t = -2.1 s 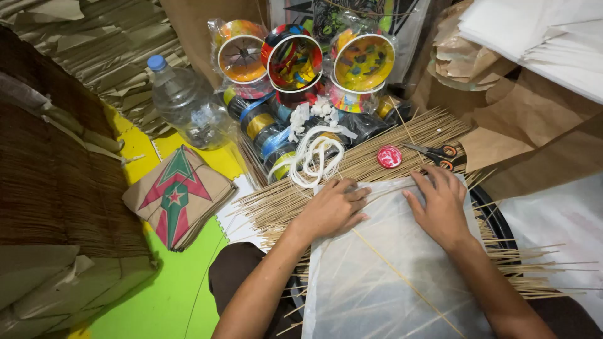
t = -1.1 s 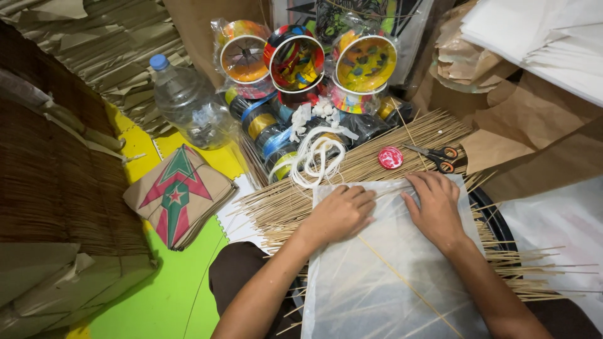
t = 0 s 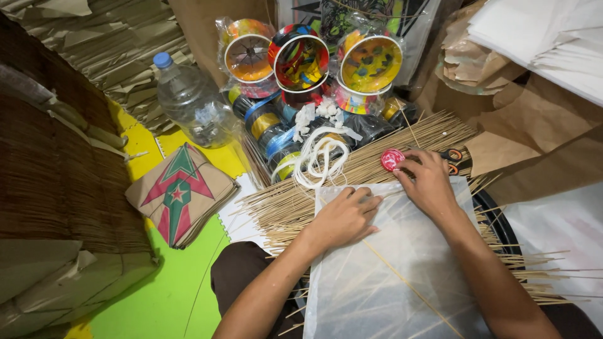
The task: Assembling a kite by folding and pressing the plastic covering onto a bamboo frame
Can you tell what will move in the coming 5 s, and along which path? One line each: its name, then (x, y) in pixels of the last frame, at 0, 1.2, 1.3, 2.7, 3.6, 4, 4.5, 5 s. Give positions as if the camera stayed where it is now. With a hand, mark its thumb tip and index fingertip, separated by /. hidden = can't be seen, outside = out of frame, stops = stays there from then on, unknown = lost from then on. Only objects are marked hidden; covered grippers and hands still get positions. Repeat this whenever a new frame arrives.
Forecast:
right hand: (399, 174)/(397, 170) (409, 199)/(411, 183) (401, 205)/(401, 189) (392, 177)/(393, 162) (414, 187)/(411, 175) (409, 202)/(408, 189) (409, 204)/(411, 187) (406, 190)/(412, 174)

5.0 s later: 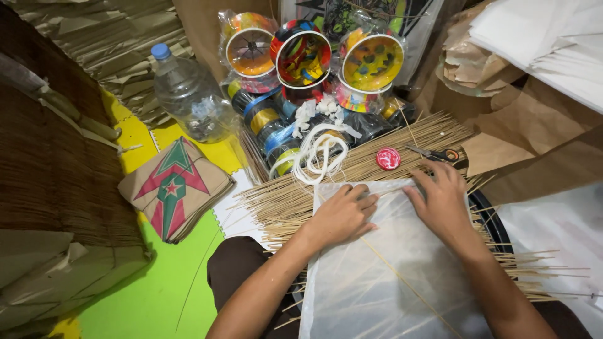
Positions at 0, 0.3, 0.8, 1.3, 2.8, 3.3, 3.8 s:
right hand: (404, 188)/(410, 173) (391, 178)/(390, 166) (389, 175)/(392, 162) (411, 200)/(417, 182) (389, 174)/(389, 168) (404, 174)/(408, 159) (433, 196)/(440, 183)

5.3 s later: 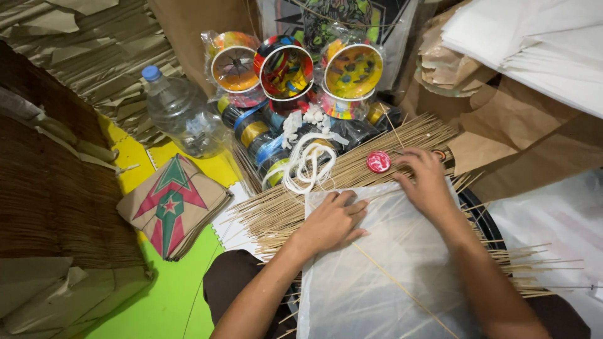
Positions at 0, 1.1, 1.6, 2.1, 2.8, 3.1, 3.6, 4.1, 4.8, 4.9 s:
left hand: (365, 232)/(364, 211) (365, 230)/(363, 212) (365, 230)/(361, 215) (366, 230)/(361, 214) (366, 230)/(359, 213) (366, 231)/(359, 212) (366, 230)/(360, 212) (366, 230)/(359, 212) (363, 218)/(364, 207) (357, 210)/(359, 206)
right hand: (392, 177)/(395, 165) (435, 191)/(442, 179) (393, 178)/(390, 166) (386, 175)/(387, 171) (431, 198)/(437, 182) (433, 198)/(437, 182) (431, 197)/(435, 182) (436, 196)/(440, 182) (440, 189)/(442, 175) (428, 188)/(425, 178)

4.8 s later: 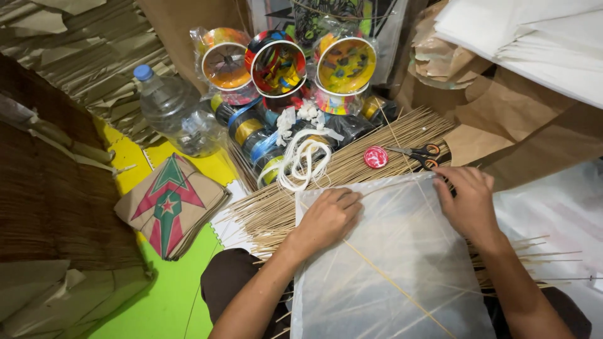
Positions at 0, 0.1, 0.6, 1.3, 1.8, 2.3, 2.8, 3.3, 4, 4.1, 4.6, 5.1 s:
left hand: (358, 216)/(359, 204) (352, 207)/(354, 204) (318, 203)/(322, 188) (307, 204)/(311, 189) (306, 201)/(309, 191) (304, 203)/(309, 191) (302, 203)/(308, 194) (301, 204)/(303, 199) (301, 205)/(302, 200) stops
right hand: (435, 184)/(436, 170) (423, 183)/(420, 173) (358, 194)/(348, 177) (354, 196)/(341, 178) (352, 193)/(341, 180) (354, 193)/(341, 180) (351, 193)/(340, 181) (350, 192)/(338, 181) (351, 193)/(340, 183) stops

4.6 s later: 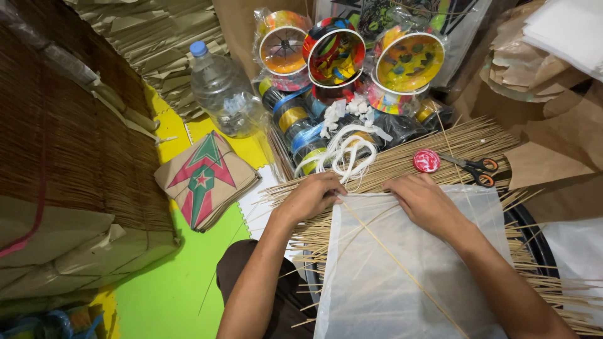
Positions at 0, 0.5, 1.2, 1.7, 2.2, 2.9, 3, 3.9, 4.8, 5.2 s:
left hand: (339, 202)/(342, 197) (337, 199)/(338, 196) (336, 204)/(338, 202) (338, 209)/(338, 204) (338, 207)/(332, 205) (353, 207)/(356, 198) (352, 207)/(355, 199) (378, 194)/(376, 189) (382, 202)/(376, 197) (382, 212)/(379, 201)
right hand: (395, 195)/(382, 184) (396, 195)/(384, 185) (395, 197)/(384, 188) (396, 197)/(384, 188) (396, 197)/(385, 187) (396, 197)/(384, 188) (397, 198)/(385, 189) (396, 196)/(390, 185) (408, 197)/(399, 186) (412, 200)/(406, 186)

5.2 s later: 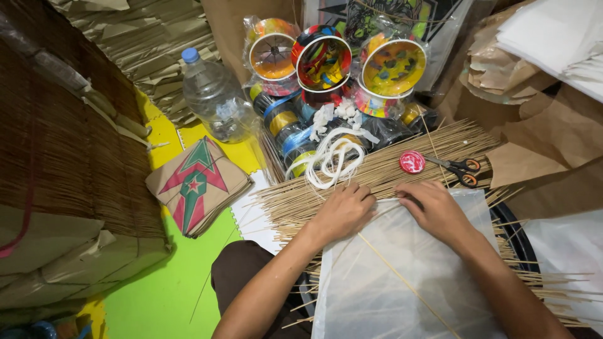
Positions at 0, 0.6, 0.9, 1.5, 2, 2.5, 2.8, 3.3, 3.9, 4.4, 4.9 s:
left hand: (373, 214)/(370, 203) (368, 210)/(367, 201) (363, 211)/(362, 206) (357, 210)/(359, 209) (358, 214)/(359, 210) (402, 221)/(405, 197) (406, 220)/(406, 203) (404, 221)/(404, 202) (396, 210)/(397, 200) (427, 220)/(432, 199) (444, 219)/(454, 200)
right hand: (402, 202)/(395, 188) (406, 203)/(398, 189) (408, 204)/(400, 195) (413, 205)/(405, 200) (423, 207)/(416, 200) (433, 201)/(426, 191) (442, 208)/(432, 199) (451, 210)/(446, 199) (475, 198)/(470, 186) (474, 204)/(470, 193) (479, 208)/(470, 197)

